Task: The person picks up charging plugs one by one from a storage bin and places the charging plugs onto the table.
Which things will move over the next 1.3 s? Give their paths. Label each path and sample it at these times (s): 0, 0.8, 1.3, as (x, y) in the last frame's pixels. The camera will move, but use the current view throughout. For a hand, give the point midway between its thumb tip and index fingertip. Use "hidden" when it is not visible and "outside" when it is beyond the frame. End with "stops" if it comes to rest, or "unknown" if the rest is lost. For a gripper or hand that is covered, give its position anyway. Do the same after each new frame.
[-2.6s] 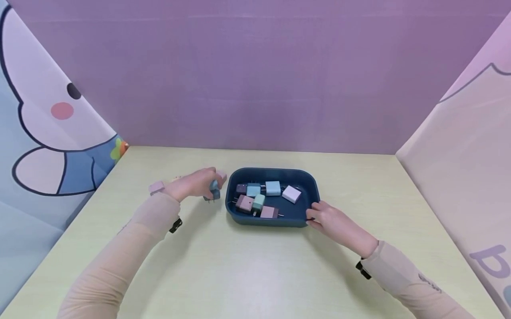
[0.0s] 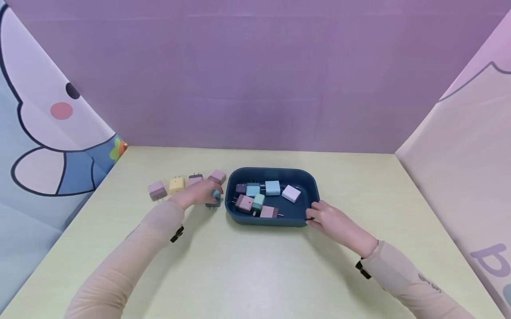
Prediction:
left hand: (217, 199) (220, 188) (225, 183)

